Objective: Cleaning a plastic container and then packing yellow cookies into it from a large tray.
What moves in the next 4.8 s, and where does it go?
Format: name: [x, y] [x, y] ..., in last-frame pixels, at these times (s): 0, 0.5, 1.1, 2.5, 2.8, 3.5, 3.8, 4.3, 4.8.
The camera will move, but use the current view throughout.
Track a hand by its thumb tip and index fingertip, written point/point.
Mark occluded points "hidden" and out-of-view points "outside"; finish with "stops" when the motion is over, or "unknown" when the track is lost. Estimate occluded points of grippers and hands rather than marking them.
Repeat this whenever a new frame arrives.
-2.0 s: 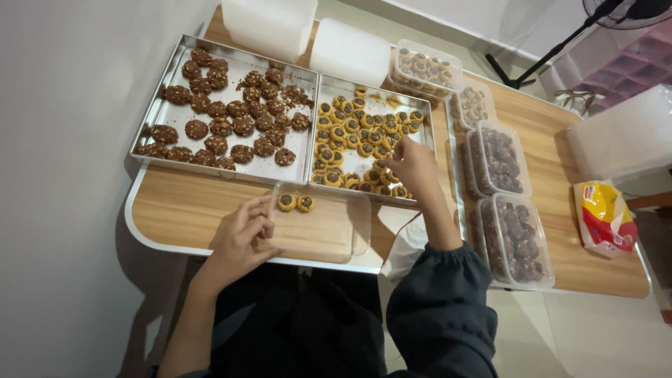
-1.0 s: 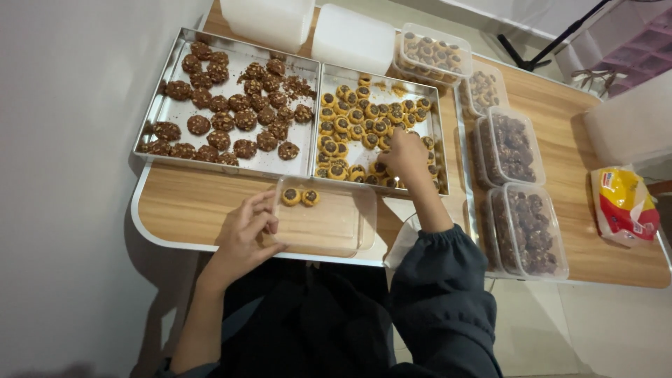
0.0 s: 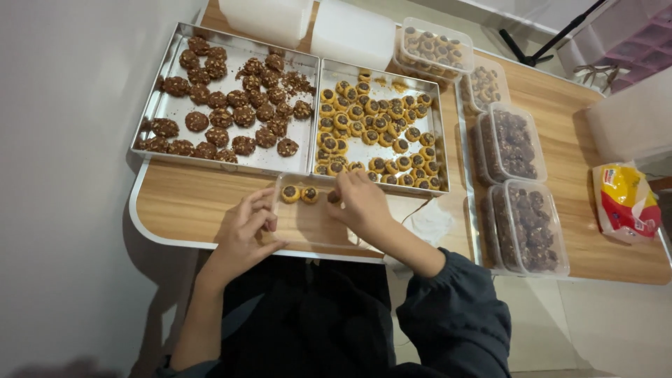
right hand: [328, 209]/[341, 195] [329, 204]/[338, 194] [335, 187]/[347, 179] [347, 211]/[357, 203] [349, 211]/[356, 202] [354, 201]/[361, 195] [375, 185]/[379, 177] [352, 201]/[348, 202] [343, 198]/[341, 196]

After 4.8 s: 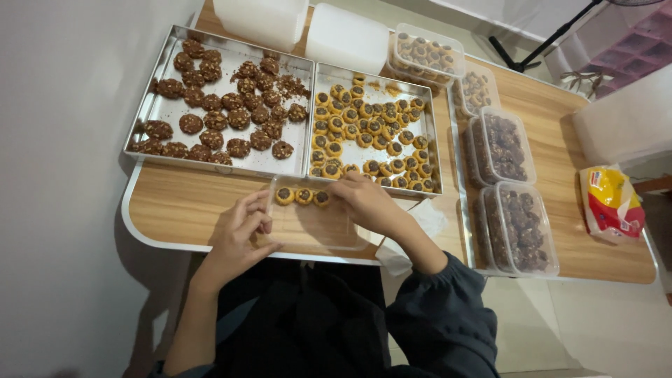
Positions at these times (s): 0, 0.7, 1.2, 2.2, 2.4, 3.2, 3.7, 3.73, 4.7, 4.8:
yellow cookie with chocolate center: [364, 140] [364, 140] [364, 140] [364, 140] [364, 140] [365, 140] [362, 142] [362, 142] [288, 219] [286, 218]
right hand: [336, 201]/[334, 199] [335, 197]/[326, 198] [330, 202]/[319, 204] [345, 201]/[343, 203] [366, 170]/[359, 163] [357, 147]/[371, 142] [352, 149]/[366, 143] [352, 149]/[366, 143] [287, 234]/[296, 211] [284, 235]/[294, 211]

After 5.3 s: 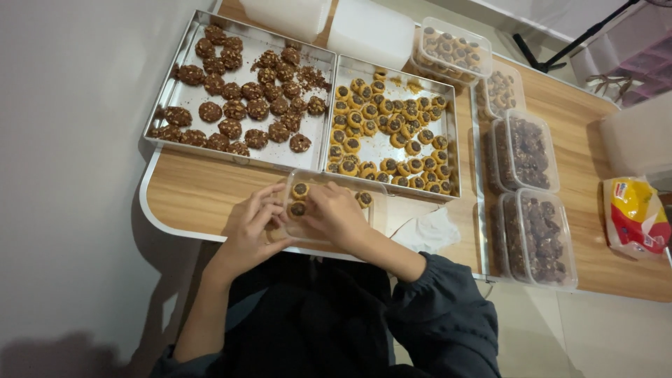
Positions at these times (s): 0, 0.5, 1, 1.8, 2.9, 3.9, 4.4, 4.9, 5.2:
yellow cookie with chocolate center: [352, 145] [352, 145] [355, 142] [330, 202] [320, 209] stops
yellow cookie with chocolate center: hidden hidden hidden hidden hidden [361, 124] [346, 214] stops
right hand: [307, 223]/[312, 209] [359, 169]/[361, 158] [347, 149]/[364, 143] [325, 218]/[343, 204] [334, 197]/[351, 190] [351, 132]/[370, 131] [346, 225]/[361, 217] stops

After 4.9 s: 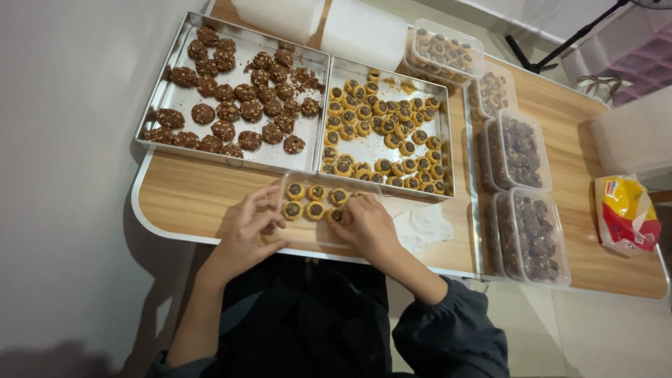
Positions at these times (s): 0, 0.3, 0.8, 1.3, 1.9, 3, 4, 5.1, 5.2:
yellow cookie with chocolate center: hidden hidden hidden hidden hidden hidden [387, 124] [357, 220] [357, 219]
left hand: [293, 242]/[283, 228] [294, 241]/[283, 228] [292, 243]/[283, 228] [292, 242]/[282, 229] [293, 242]/[283, 229] [368, 126]/[375, 117] [376, 129]/[393, 108] [354, 233]/[350, 204] [353, 232]/[350, 205]
right hand: [333, 227]/[350, 220] [337, 225]/[353, 220] [336, 226]/[350, 219] [355, 165]/[364, 158] [372, 124]/[372, 116] [417, 128]/[423, 121] [429, 130]/[432, 126] [432, 134]/[435, 131] [432, 134]/[435, 131]

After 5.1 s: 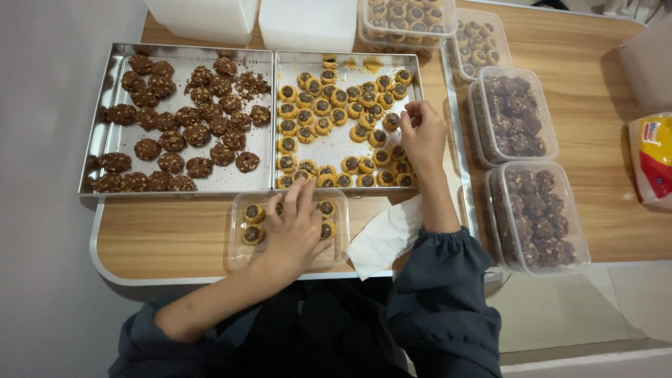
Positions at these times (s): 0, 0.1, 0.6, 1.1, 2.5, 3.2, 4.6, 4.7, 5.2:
left hand: [325, 244]/[313, 216] [324, 243]/[313, 216] [309, 245]/[305, 217] [289, 241]/[290, 218] [247, 247]/[239, 224] [249, 227]/[257, 223] [301, 123]/[289, 111] [308, 121]/[293, 111] [316, 122]/[300, 104]

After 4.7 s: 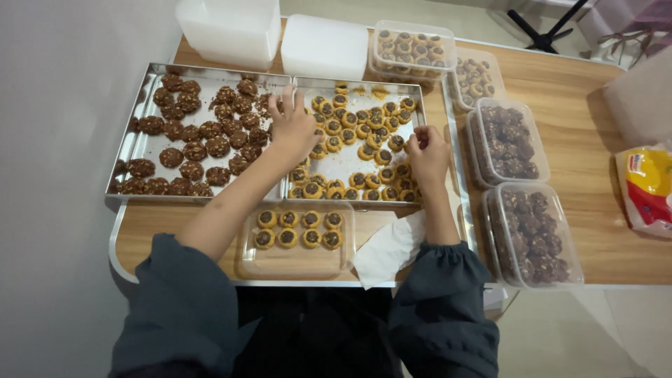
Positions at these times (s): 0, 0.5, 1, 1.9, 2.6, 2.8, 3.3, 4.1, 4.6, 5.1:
yellow cookie with chocolate center: hidden [319, 139] [330, 174] [332, 262] stops
left hand: [321, 141]/[307, 131] [327, 142]/[314, 126] [331, 183]/[325, 168] [331, 250]/[333, 245] [321, 251]/[329, 250] [323, 253]/[331, 250] [318, 254]/[332, 242] [315, 255]/[326, 221] [314, 253]/[326, 223] [300, 164]/[300, 162]

